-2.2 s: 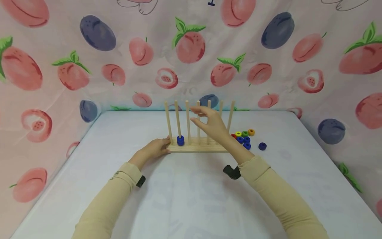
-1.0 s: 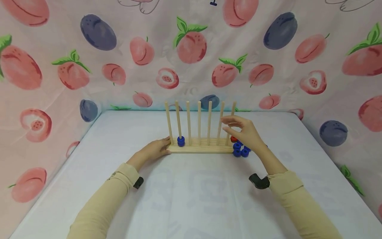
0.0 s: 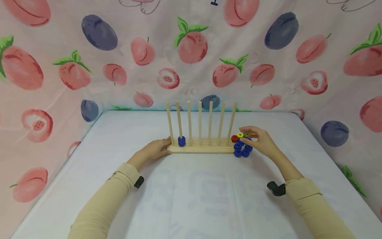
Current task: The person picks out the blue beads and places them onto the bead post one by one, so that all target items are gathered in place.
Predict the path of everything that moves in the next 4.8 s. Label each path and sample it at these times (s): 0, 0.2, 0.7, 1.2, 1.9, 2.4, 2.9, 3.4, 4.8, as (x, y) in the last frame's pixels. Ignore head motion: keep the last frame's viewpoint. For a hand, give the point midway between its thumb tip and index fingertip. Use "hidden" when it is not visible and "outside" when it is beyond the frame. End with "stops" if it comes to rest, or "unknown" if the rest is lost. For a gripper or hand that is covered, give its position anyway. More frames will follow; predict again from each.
blue wooden bead: (245, 153) (245, 153) (245, 153) (245, 153) (245, 153) (246, 152) (246, 153) (241, 150) (211, 146)
right hand: (241, 134) (243, 139) (248, 148) (248, 153) (246, 153) (247, 153) (247, 154) (241, 152) (212, 147)

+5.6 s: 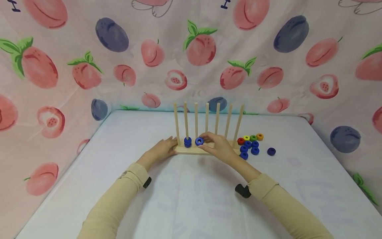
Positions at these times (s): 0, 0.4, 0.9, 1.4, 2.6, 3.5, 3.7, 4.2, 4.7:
blue wooden bead: (199, 141) (195, 136) (188, 129) (186, 121) (183, 102) (185, 101) (187, 137) stops
right hand: (200, 143) (195, 137) (190, 130) (187, 121) (185, 101) (185, 99) (186, 100) (191, 106) (207, 118)

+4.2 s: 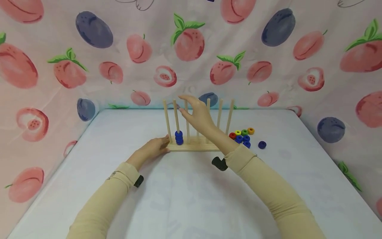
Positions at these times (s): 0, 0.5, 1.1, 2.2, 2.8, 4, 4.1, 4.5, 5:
right hand: (180, 103) (197, 115) (217, 128) (248, 141) stops

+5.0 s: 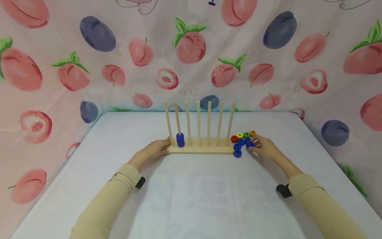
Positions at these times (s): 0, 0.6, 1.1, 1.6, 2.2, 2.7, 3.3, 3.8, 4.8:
blue wooden bead: (250, 145) (245, 140) (239, 141) (232, 143) (222, 141) (212, 140) (201, 138) (190, 133) (179, 116)
right hand: (250, 145) (244, 140) (239, 141) (232, 143) (223, 142) (213, 140) (201, 138) (191, 133) (179, 117)

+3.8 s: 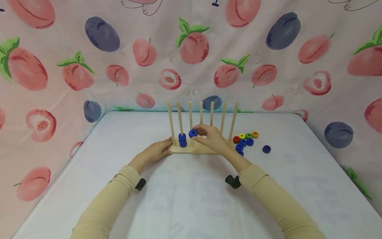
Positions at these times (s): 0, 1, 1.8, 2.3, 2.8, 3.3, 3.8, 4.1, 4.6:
blue wooden bead: (193, 133) (181, 116) (178, 102) (176, 99) (178, 99) (178, 100) (182, 132) stops
right hand: (193, 133) (182, 117) (179, 103) (178, 100) stops

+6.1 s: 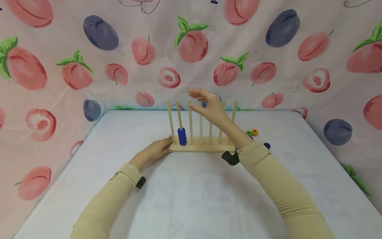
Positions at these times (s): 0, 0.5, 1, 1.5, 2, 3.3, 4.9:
right hand: (189, 99) (199, 105) (213, 114) (224, 119) (229, 123) (236, 144) (240, 151)

